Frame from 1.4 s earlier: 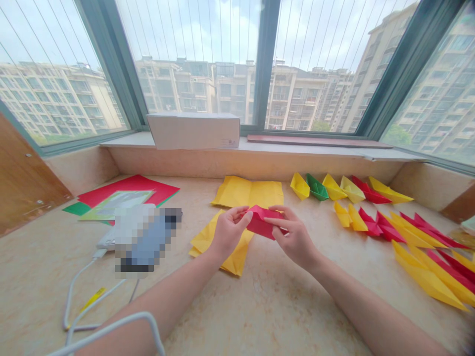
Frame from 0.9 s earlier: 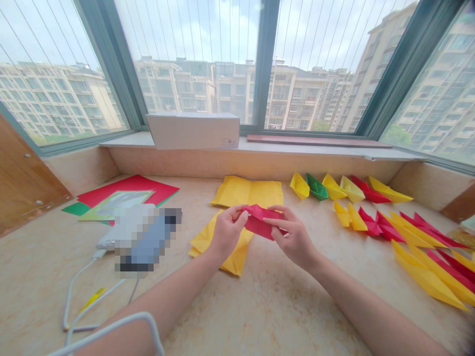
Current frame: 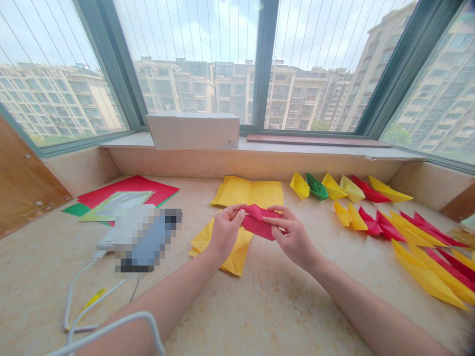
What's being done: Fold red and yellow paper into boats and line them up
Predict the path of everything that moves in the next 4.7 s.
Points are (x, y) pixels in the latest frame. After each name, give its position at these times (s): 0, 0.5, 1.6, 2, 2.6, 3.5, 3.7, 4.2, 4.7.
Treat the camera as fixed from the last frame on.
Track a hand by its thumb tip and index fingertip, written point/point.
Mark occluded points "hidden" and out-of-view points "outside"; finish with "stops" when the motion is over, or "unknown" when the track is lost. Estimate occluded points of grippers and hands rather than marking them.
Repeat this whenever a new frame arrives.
left hand: (248, 211)/(248, 205) (248, 210)/(248, 207) (244, 208)/(246, 211) (249, 209)/(250, 213) (247, 209)/(248, 210) (257, 218)/(255, 218) (256, 218)/(256, 218) (258, 216)/(257, 217) (256, 215)/(263, 213)
right hand: (274, 227)/(260, 220) (275, 226)/(261, 219) (276, 225)/(262, 218) (273, 227)/(261, 216) (272, 218)/(274, 199) (268, 221)/(264, 218) (268, 223)/(265, 222) (269, 220)/(266, 224) (270, 230)/(257, 222)

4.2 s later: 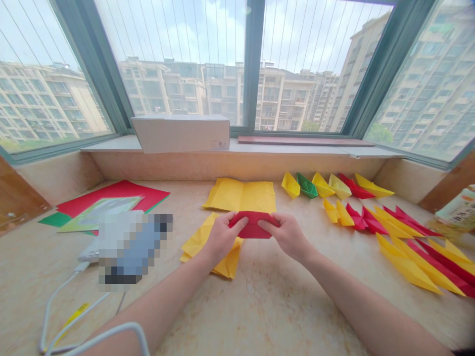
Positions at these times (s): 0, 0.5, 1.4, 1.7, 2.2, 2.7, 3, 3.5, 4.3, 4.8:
red paper boat: (253, 224) (248, 219) (251, 226) (246, 224) (248, 220) (246, 214) (247, 214) (250, 217) (255, 217) (259, 217)
left hand: (249, 217)/(249, 218) (247, 217)/(254, 214) (250, 218)/(258, 223) (240, 212)/(256, 221) (244, 215)/(254, 217) (244, 214)/(250, 217) (248, 216)/(254, 216) (254, 222)/(258, 224) (254, 223)/(259, 222) (257, 228)/(261, 226)
right hand: (260, 221)/(258, 226) (262, 231)/(248, 224) (262, 228)/(251, 218) (253, 238)/(242, 224) (258, 225)/(255, 213) (258, 223)/(262, 201) (261, 218)/(260, 202) (264, 215)/(263, 225) (269, 211)/(266, 215) (273, 206)/(269, 210)

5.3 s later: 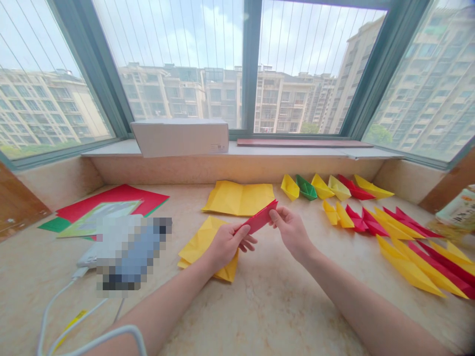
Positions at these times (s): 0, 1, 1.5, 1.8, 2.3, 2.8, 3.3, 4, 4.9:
red paper boat: (258, 220) (252, 229) (250, 228) (255, 228) (254, 228) (253, 227) (253, 228) (254, 229) (254, 239)
left hand: (250, 226)/(256, 229) (246, 233)/(248, 233) (243, 235)/(247, 228) (245, 232)/(245, 233) (247, 232)/(249, 228) (247, 230)/(247, 228) (247, 230)/(247, 230) (247, 231)/(248, 230) (251, 241)/(253, 239)
right hand: (270, 210)/(269, 217) (255, 231)/(255, 232) (261, 228)/(259, 229) (261, 231)/(257, 228) (264, 228)/(261, 229) (265, 229)/(259, 227) (264, 230)/(258, 227) (264, 229)/(259, 229) (266, 226)/(261, 229)

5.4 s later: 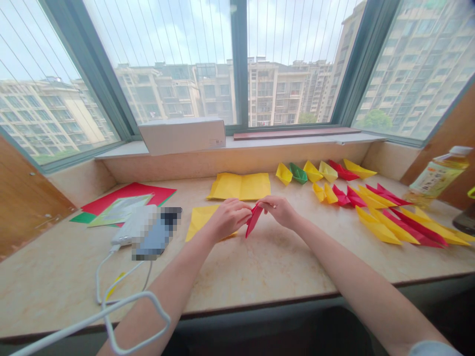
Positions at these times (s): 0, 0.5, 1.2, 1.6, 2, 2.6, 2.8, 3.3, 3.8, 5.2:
red paper boat: (254, 218) (253, 218) (253, 212) (253, 210) (253, 210) (253, 210) (250, 208) (251, 208) (255, 213) (255, 215)
left hand: (251, 218)/(251, 220) (251, 217)/(253, 218) (249, 214)/(250, 215) (249, 210)/(250, 213) (249, 210)/(250, 216) (249, 213)/(245, 219) (249, 212)/(249, 211) (250, 214)/(249, 206) (248, 212)/(250, 213) (250, 218)/(255, 211)
right hand: (261, 205)/(257, 209) (261, 205)/(256, 209) (261, 203)/(257, 207) (260, 204)/(258, 207) (260, 205)/(257, 208) (257, 209)/(254, 208) (259, 205)/(257, 207) (259, 208)/(255, 202) (259, 211)/(256, 212) (259, 216)/(256, 218)

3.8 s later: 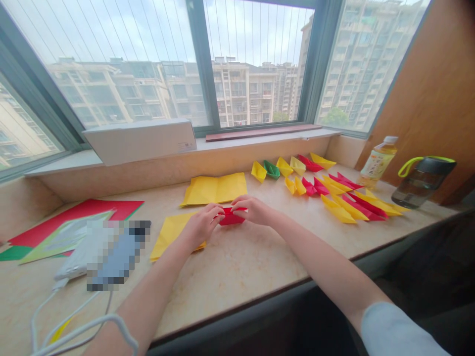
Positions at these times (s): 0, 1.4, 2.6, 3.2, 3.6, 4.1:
right hand: (235, 213)/(232, 215) (235, 219)/(233, 221) (230, 219)/(229, 223) stops

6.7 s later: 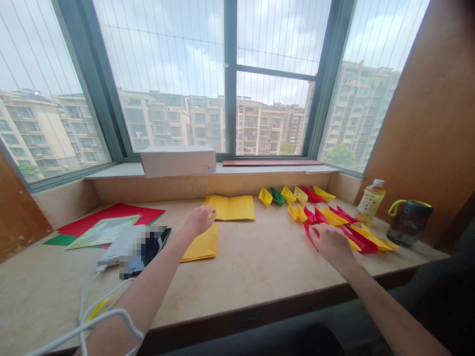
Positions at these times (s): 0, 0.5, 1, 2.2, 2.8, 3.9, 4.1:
creased yellow paper sheet: (199, 243) (199, 243) (200, 244) (230, 221) (234, 214) (229, 226) (231, 226)
creased yellow paper sheet: hidden hidden hidden (217, 218) (214, 220) (210, 247) (210, 247)
left hand: (215, 214)/(216, 217) (212, 227)/(214, 223) (213, 222)/(216, 220) (214, 216)/(213, 213) (203, 215)/(202, 211) (218, 217)/(218, 217) (218, 216)/(217, 216)
right hand: (312, 230)/(314, 233) (229, 232)/(230, 236) (213, 242)/(213, 236) (245, 214)/(244, 211) (248, 213)/(247, 212) (243, 216)/(239, 214) (245, 217)/(241, 215)

